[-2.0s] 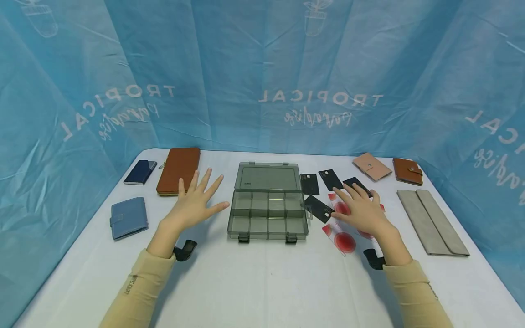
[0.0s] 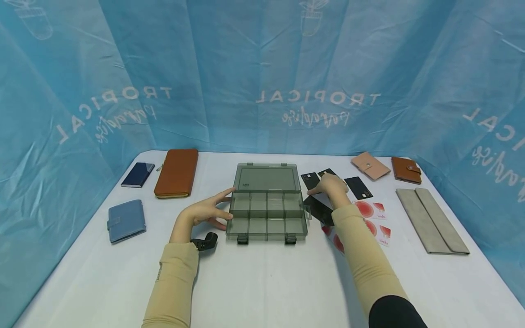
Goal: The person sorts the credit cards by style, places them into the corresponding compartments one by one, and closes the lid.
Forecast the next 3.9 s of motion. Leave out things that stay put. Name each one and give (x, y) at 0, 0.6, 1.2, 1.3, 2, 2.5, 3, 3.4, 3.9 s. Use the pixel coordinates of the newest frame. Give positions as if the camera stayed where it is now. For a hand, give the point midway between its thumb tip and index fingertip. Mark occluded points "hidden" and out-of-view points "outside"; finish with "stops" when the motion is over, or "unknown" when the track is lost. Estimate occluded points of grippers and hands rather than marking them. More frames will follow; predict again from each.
black credit card: (311, 181) (313, 177) (287, 183) (281, 185) (247, 204) stops
right hand: (311, 185) (315, 177) (292, 175) (284, 177) (254, 196) (252, 198) (260, 188) (308, 177) (333, 184)

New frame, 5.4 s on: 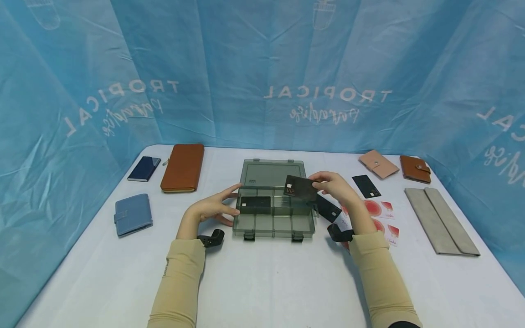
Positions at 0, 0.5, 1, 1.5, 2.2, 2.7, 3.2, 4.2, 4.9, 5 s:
black credit card: (301, 188) (292, 200) (290, 201) stops
black credit card: (326, 209) (326, 209) (326, 209) (326, 208) (329, 191) (339, 180) (332, 178) (260, 197) (256, 202) (256, 202)
right hand: (305, 180) (296, 193) (294, 194) (316, 201) (330, 187) (334, 166) (329, 170) (259, 189) stops

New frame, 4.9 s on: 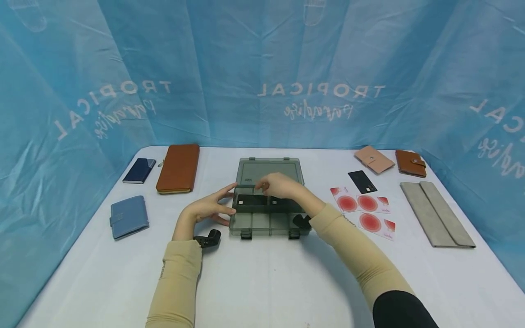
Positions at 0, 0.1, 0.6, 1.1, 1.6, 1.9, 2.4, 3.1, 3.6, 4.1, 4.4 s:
black credit card: (363, 182) (363, 182) (363, 182) (349, 179) (340, 183) (343, 185) (345, 179) (291, 192) (285, 199) stops
red and white card: (344, 200) (344, 200) (344, 200) (344, 200) (344, 200) (344, 200) (344, 200) (344, 200) (344, 200) (344, 200) (331, 200)
right hand: (255, 189) (257, 188) (318, 174) (340, 185) (334, 180) (338, 185) (346, 169) (298, 183) (291, 193) (307, 185) (327, 198)

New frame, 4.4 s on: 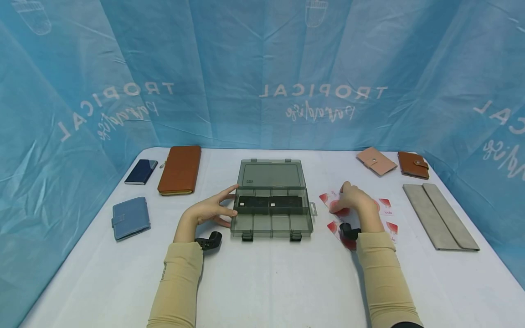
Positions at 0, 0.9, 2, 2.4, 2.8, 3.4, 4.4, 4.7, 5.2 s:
red and white card: (331, 202) (325, 188) (273, 198) (265, 204) (270, 207) (271, 206) (249, 222) stops
right hand: (329, 200) (323, 182) (268, 194) (264, 191) (258, 191) (260, 191) (244, 214) (249, 213) (321, 218)

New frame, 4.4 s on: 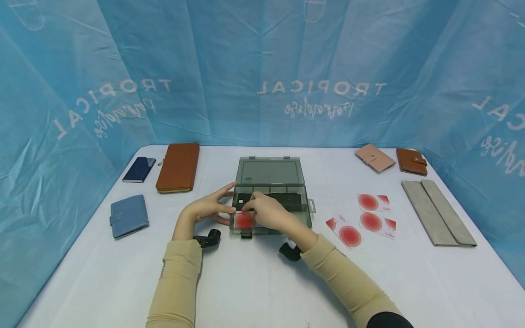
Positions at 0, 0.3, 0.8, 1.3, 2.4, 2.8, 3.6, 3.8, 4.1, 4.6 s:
red and white card: (344, 231) (344, 231) (344, 231) (340, 229) (279, 194) (256, 215) (251, 219) stops
right hand: (243, 211) (247, 211) (320, 216) (331, 221) (274, 188) (255, 204) (255, 211) (259, 210) (287, 197) (351, 194)

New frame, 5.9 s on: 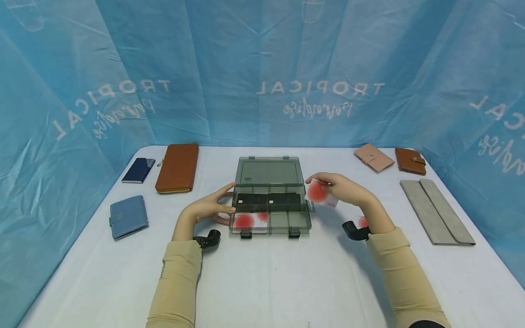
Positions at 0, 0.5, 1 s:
red and white card: (322, 193) (291, 218) hidden
right hand: (309, 184) (277, 210) unknown

